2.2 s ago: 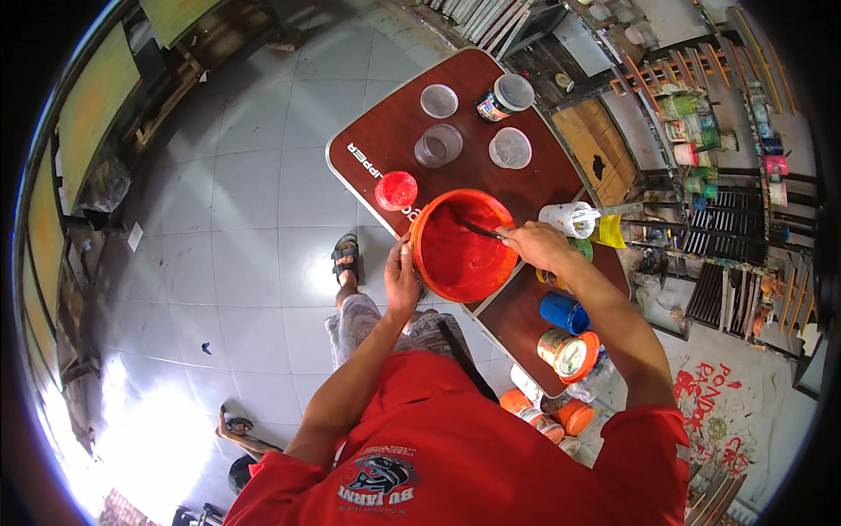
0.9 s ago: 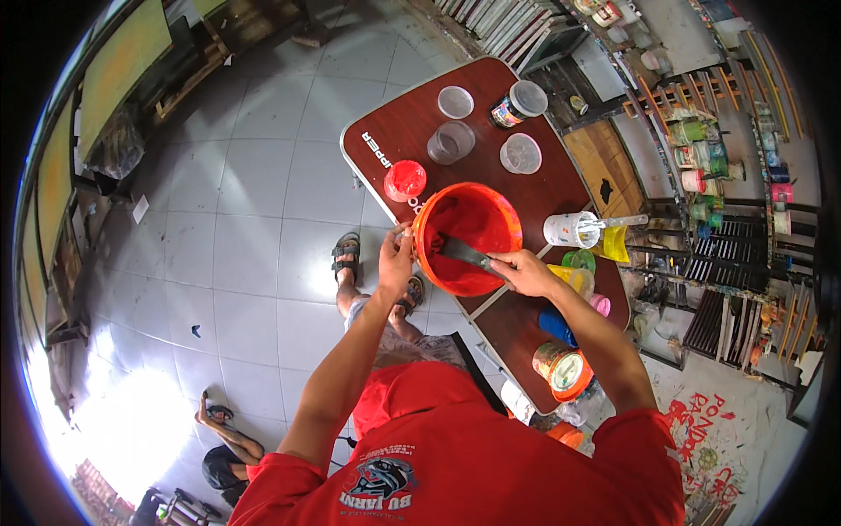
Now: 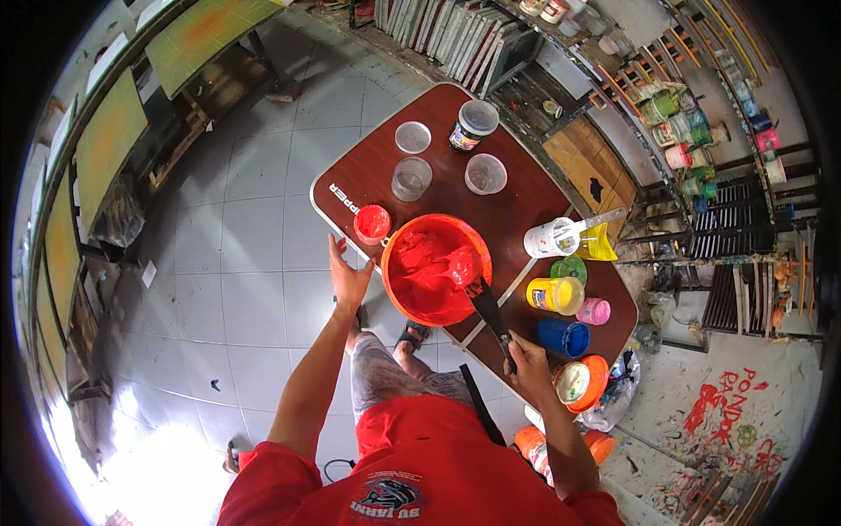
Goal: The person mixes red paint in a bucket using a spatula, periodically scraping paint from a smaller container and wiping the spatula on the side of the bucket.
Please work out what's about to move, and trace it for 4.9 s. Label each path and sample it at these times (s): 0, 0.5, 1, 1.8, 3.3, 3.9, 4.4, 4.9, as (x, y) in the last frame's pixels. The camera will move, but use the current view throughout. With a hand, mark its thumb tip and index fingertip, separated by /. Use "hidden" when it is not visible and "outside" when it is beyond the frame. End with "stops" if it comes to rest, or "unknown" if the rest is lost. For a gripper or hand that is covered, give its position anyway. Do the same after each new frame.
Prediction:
black-handled spatula: (489, 313) (492, 317) (492, 320) (533, 295) (518, 301) (515, 316) (537, 334) (486, 316)
small jar of red paint: (372, 224) (372, 223) (360, 225) (395, 245) (448, 279) (443, 275) (425, 270) (439, 276)
left hand: (374, 260)/(331, 236) (389, 238)/(332, 209) (378, 237)/(325, 212) (421, 259)/(361, 224) (465, 292)/(407, 229) (454, 287)/(402, 229) (448, 284)/(387, 232) (467, 293)/(395, 236)
right hand: (509, 342)/(502, 330) (503, 358)/(503, 337) (502, 362)/(503, 342) (551, 359)/(559, 323) (575, 358)/(570, 331) (572, 377)/(558, 347) (606, 386)/(592, 360) (524, 369)/(510, 345)

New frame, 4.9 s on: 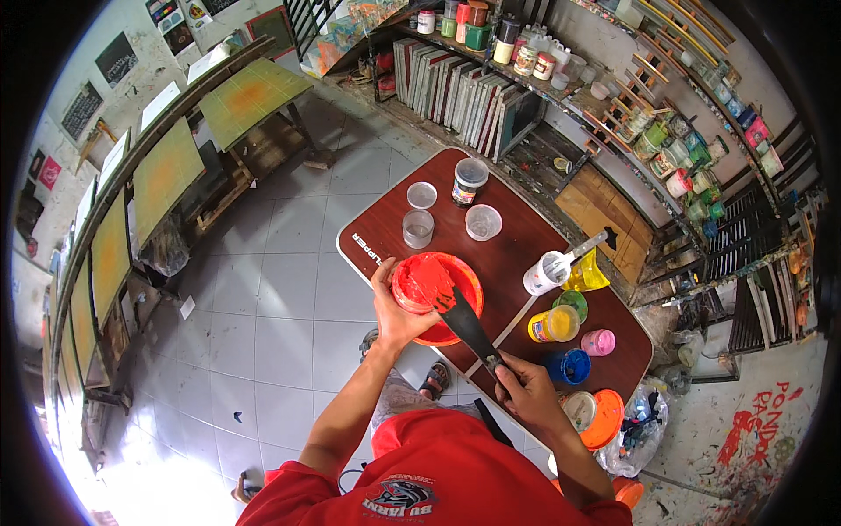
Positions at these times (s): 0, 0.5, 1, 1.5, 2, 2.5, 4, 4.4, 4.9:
orange bucket of red paint: (444, 301) (444, 301) (444, 301) (444, 301) (444, 301) (444, 301) (633, 422) (660, 361) (646, 349)
black-handled spatula: (467, 326) (480, 347) (474, 328) (550, 330) (456, 350) (653, 369) stops
small jar of red paint: (418, 284) (419, 281) (412, 281) (360, 254) (335, 247) (322, 224) (432, 299) (472, 340) (494, 353)
left hand: (449, 307)/(390, 259) (446, 298)/(391, 255) (436, 300)/(383, 257) (387, 266)/(333, 242) (359, 262)/(314, 233) (340, 240)/(305, 208) (433, 319)/(422, 277) (472, 353)/(451, 323) (490, 366)/(474, 336)
right hand: (499, 370)/(488, 351) (524, 383)/(512, 367) (520, 375)/(518, 350) (564, 385)/(567, 363) (479, 375)/(491, 352) (435, 360)/(437, 359) (617, 486)/(615, 482) (657, 392)/(655, 394) (642, 379)/(635, 382)

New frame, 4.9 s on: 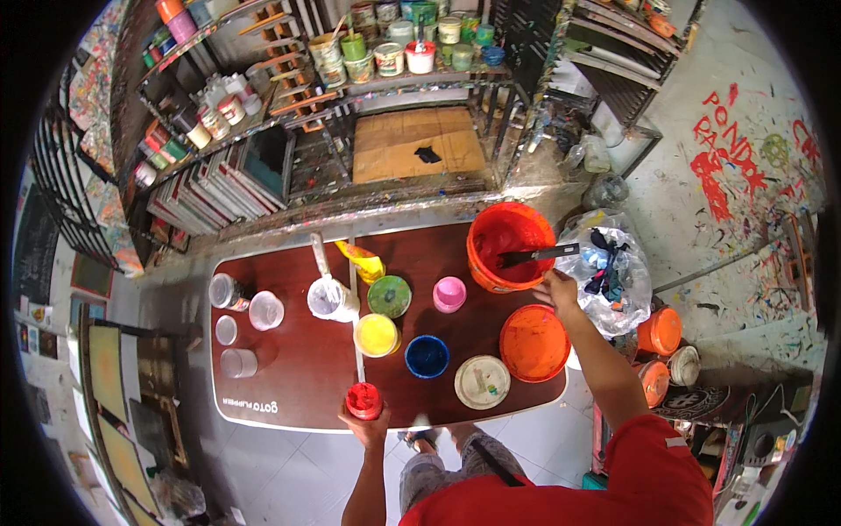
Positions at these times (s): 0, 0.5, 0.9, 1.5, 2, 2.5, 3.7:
small jar of red paint: (364, 401) (374, 379) (380, 396) stops
left hand: (383, 403)/(343, 398) (394, 380)/(352, 377) (407, 426)/(346, 419) (424, 476)/(408, 451) (586, 444)/(587, 426) (611, 378)/(602, 358) (596, 229)/(573, 220)
right hand: (543, 267)/(543, 271) (606, 417)/(605, 415) (580, 456)/(579, 454) (556, 446)/(562, 435) (632, 456)/(623, 453) (645, 362)/(645, 357) outside

